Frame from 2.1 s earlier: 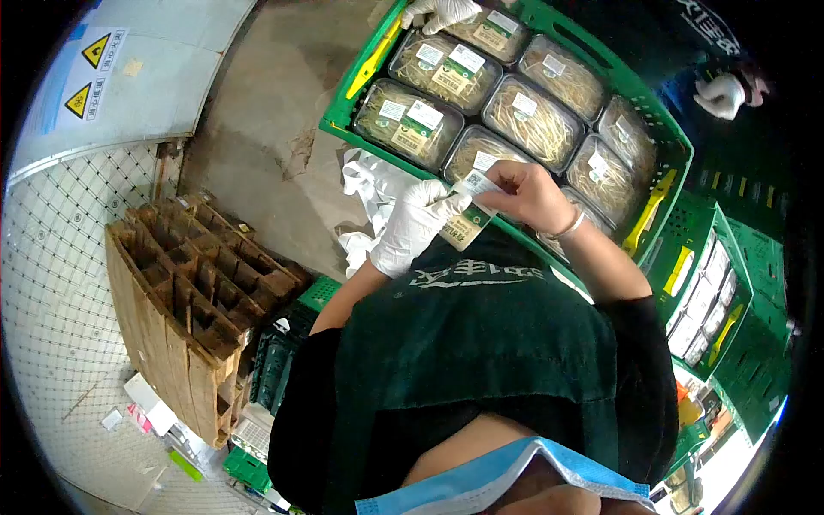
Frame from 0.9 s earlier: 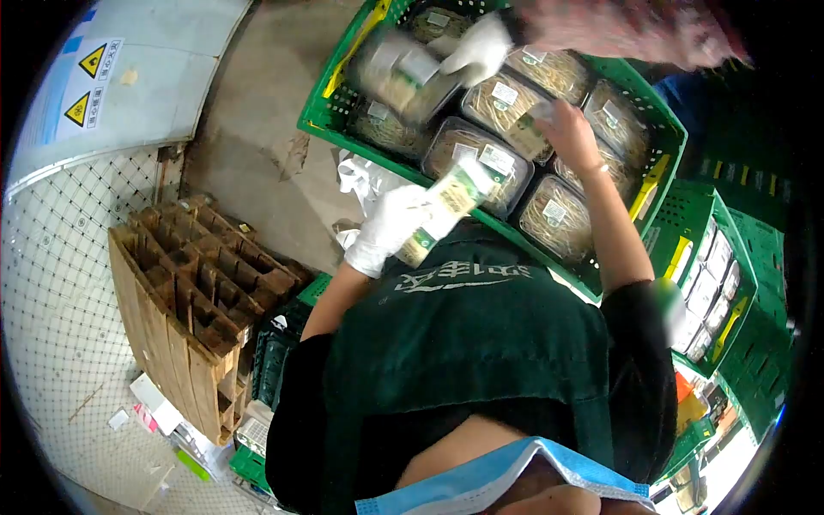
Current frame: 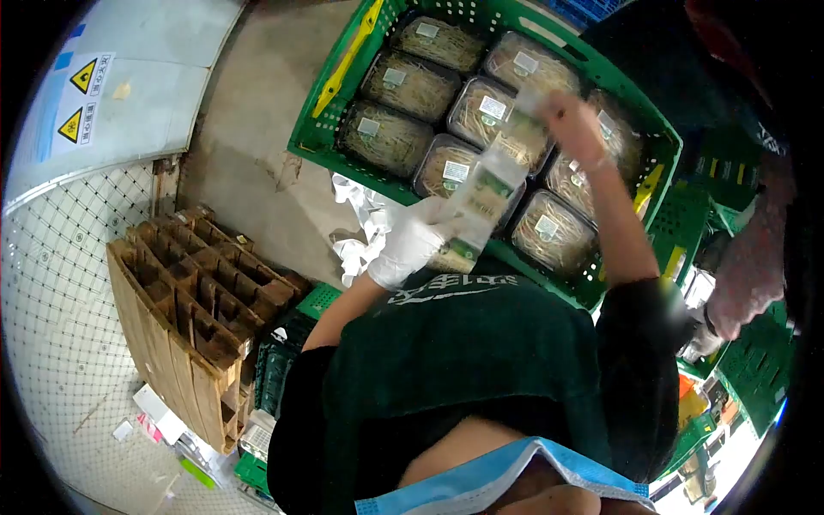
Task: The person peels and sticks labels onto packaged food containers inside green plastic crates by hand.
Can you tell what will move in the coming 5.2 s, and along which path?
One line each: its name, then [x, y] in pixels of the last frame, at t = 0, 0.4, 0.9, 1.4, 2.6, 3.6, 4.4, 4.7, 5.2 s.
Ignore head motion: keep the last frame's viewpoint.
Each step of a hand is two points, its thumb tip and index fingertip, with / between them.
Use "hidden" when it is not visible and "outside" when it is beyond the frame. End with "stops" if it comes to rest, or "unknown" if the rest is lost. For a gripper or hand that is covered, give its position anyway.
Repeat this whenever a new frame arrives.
long strip of product labels: [479, 206] [462, 200] [530, 240] [490, 233] [531, 282] [526, 272] [460, 257] [412, 260] [301, 246]
green and white product label: [524, 116] [552, 81] [574, 95] hidden hidden hidden hidden hidden hidden
green and white product label: hidden hidden [560, 210] [620, 144] [630, 154] [630, 154] [630, 154] hidden hidden
left hand: [462, 221]/[453, 222] [444, 217]/[447, 199] [533, 247]/[514, 240] [480, 248]/[477, 241] [534, 267]/[531, 262] [530, 270]/[538, 251] [445, 262]/[450, 241] [411, 261]/[416, 233] [294, 260]/[301, 254]
right hand: [537, 112]/[546, 110] [537, 98]/[553, 89] [582, 204]/[583, 196] [632, 148]/[642, 124] [544, 274]/[546, 260] [539, 280]/[543, 268] [551, 249]/[565, 219] [421, 265]/[417, 250] [396, 141]/[402, 116]

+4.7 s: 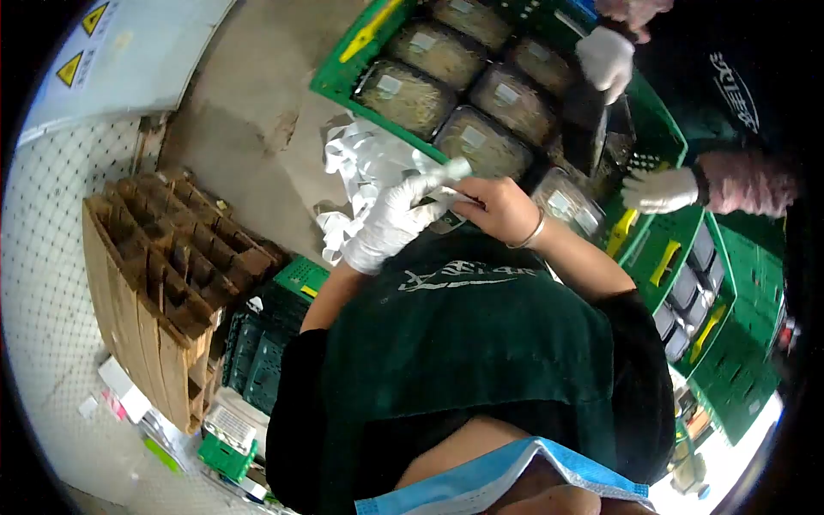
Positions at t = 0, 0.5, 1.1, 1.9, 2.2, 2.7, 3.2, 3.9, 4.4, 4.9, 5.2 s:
long strip of product labels: [448, 203] [311, 187] [365, 146] [380, 117] [391, 122] [391, 126] [403, 115] [444, 120] [465, 139] [488, 159] [466, 186]
green and white product label: hidden hidden [397, 146] [448, 58] stops
green and white product label: hidden hidden hidden hidden hidden [405, 134] [475, 22] [483, 23] stops
green and white product label: hidden hidden hidden hidden hidden hidden hidden [455, 119] [557, 76] stops
green and white product label: hidden hidden hidden hidden hidden hidden hidden hidden hidden [497, 155] [546, 108]
left hand: [447, 204]/[456, 175] [301, 201]/[308, 196] [362, 132]/[362, 131] [375, 129]/[374, 120] [388, 117]/[394, 115] [386, 115]/[386, 120] [400, 125]/[398, 129] [440, 139]/[443, 129] [448, 153]/[451, 144] [483, 156]/[486, 153] [447, 179]/[445, 176]
right hand: [458, 209]/[454, 194] [416, 102]/[425, 79] [384, 119]/[390, 114] [411, 122]/[404, 111] [409, 122]/[407, 118] [406, 115]/[411, 114] [484, 6]/[491, 1] [471, 113]/[467, 103] [563, 75]/[573, 58] [504, 159]/[502, 143] [551, 107]/[558, 95]

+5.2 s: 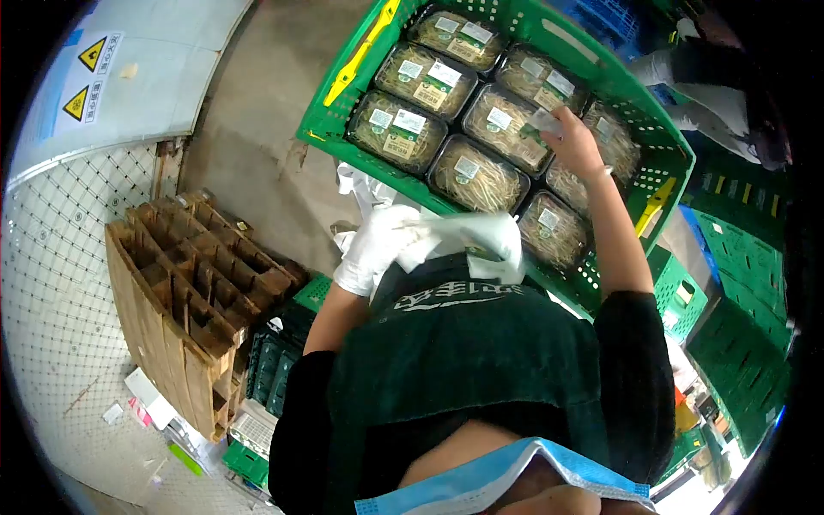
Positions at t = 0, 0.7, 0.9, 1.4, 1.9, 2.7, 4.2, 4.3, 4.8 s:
long strip of product labels: [444, 234] [308, 216] [277, 250] [284, 283] [311, 255] [387, 248] [476, 250] [447, 240] [464, 257]
green and white product label: hidden hidden hidden hidden hidden [424, 213] [490, 187] stops
green and white product label: hidden hidden hidden hidden hidden hidden [584, 191] [576, 235] [569, 239]
left hand: [424, 230]/[425, 225] [259, 222]/[262, 206] [205, 280]/[208, 254] [194, 296]/[188, 289] [283, 246]/[291, 221] [390, 242]/[391, 228] [465, 256]/[465, 244] [435, 243]/[440, 237] [456, 249]/[463, 234]
right hand: [540, 134]/[547, 119] [360, 244]/[355, 186] [345, 261]/[342, 212] [331, 293]/[315, 262] [338, 280]/[302, 250] [403, 247]/[403, 224] [592, 191]/[603, 182] [586, 230]/[593, 208] [533, 235]/[537, 221]

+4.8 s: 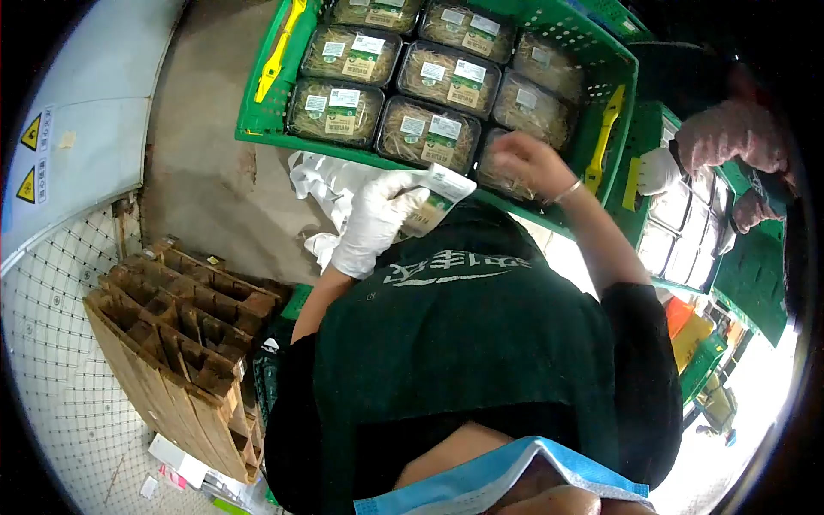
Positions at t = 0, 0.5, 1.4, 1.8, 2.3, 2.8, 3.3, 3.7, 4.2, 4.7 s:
long strip of product labels: [431, 202] [441, 184] [463, 193] [434, 203] [488, 267] [542, 396] [636, 370] [693, 331] [646, 324] [664, 323]
green and white product label: hidden hidden [482, 174] [564, 72] [633, 115] hidden hidden hidden hidden hidden
green and white product label: hidden hidden hidden hidden hidden hidden hidden [694, 323] [658, 255] [660, 252]
left hand: [420, 197]/[423, 180] [427, 201]/[424, 198] [460, 196]/[445, 198] [425, 225]/[425, 219] [484, 294]/[483, 287] [545, 390]/[545, 380] [637, 363]/[637, 355] [694, 333]/[693, 327] [642, 330]/[642, 322] [668, 311]/[664, 307]
right hand: [496, 163]/[496, 151] [576, 101]/[576, 82] [499, 166]/[496, 154] [570, 75]/[569, 51] [567, 103]/[556, 78] [552, 396]/[549, 388] [646, 371]/[649, 360] [699, 328]/[700, 323] [665, 257]/[673, 246] [676, 317]/[677, 311]

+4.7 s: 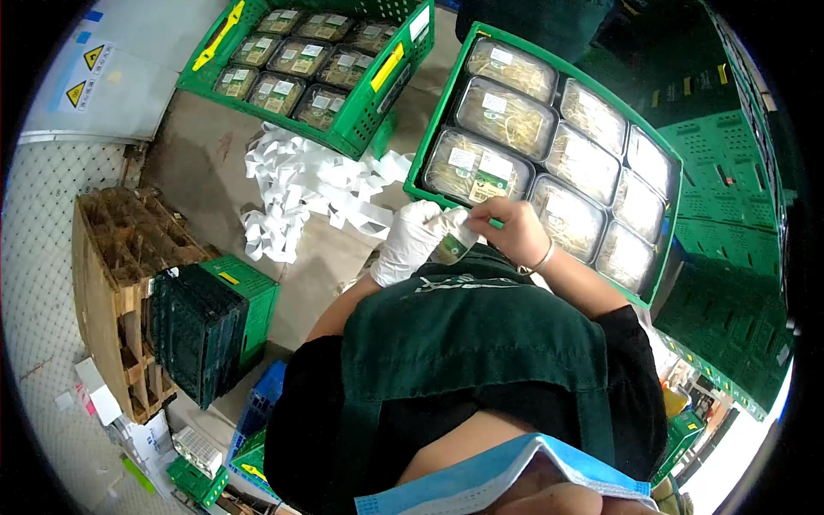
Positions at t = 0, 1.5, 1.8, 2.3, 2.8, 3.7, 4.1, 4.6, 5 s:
long strip of product labels: [451, 241] [547, 209] [590, 248] [587, 253] [587, 258] [578, 272] [553, 261] [622, 281] [588, 264]
green and white product label: hidden hidden [574, 227] [605, 124] stops
green and white product label: hidden hidden hidden hidden [592, 222] [591, 163] stops
green and white product label: hidden hidden hidden hidden hidden [599, 219] [586, 231] [592, 228] [592, 228]
left hand: [456, 220]/[453, 217] [528, 222]/[521, 208] [580, 240]/[569, 244] [579, 273]/[578, 263] [573, 269]/[568, 266] [575, 284]/[566, 275] [534, 276]/[536, 256] [620, 281]/[611, 273] [582, 272]/[581, 259]
right hand: [473, 228]/[474, 219] [581, 189]/[556, 165] [609, 234]/[608, 223] [617, 147]/[625, 128] [618, 217]/[619, 212] [621, 217]/[623, 209] [596, 225]/[619, 197] [652, 261]/[652, 258] [645, 267]/[654, 249]

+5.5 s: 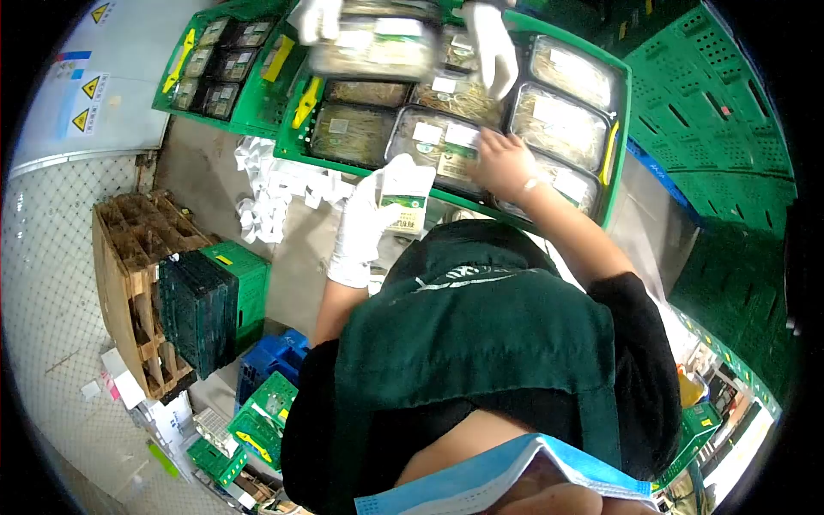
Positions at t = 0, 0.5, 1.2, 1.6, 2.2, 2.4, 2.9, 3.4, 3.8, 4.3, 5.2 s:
long strip of product labels: [404, 206] [503, 190] [492, 199] [459, 201] [460, 167] [415, 184] [336, 193] [259, 202] [279, 172] [267, 177] [318, 127]
green and white product label: hidden hidden hidden hidden hidden hidden [343, 182] [356, 138] [351, 132] [351, 132] hidden
green and white product label: hidden hidden hidden hidden hidden hidden hidden hidden [281, 159] [358, 76] [361, 71]
left hand: [404, 202]/[404, 170] [486, 205]/[483, 191] [496, 182]/[504, 164] [451, 177]/[455, 159] [453, 197]/[446, 185] [406, 202]/[404, 196] [330, 187]/[335, 169] [248, 217]/[254, 209] [279, 163]/[281, 164] [258, 187]/[263, 183] [304, 140]/[308, 140]
right hand: [470, 164]/[478, 139] [595, 127]/[591, 121] [516, 191]/[513, 181] [547, 114]/[542, 101] [603, 66]/[603, 54] [590, 78]/[593, 54] [358, 187]/[357, 175] [361, 135]/[368, 104] [289, 156]/[292, 145] [366, 75]/[370, 47] [375, 25]/[382, 16]

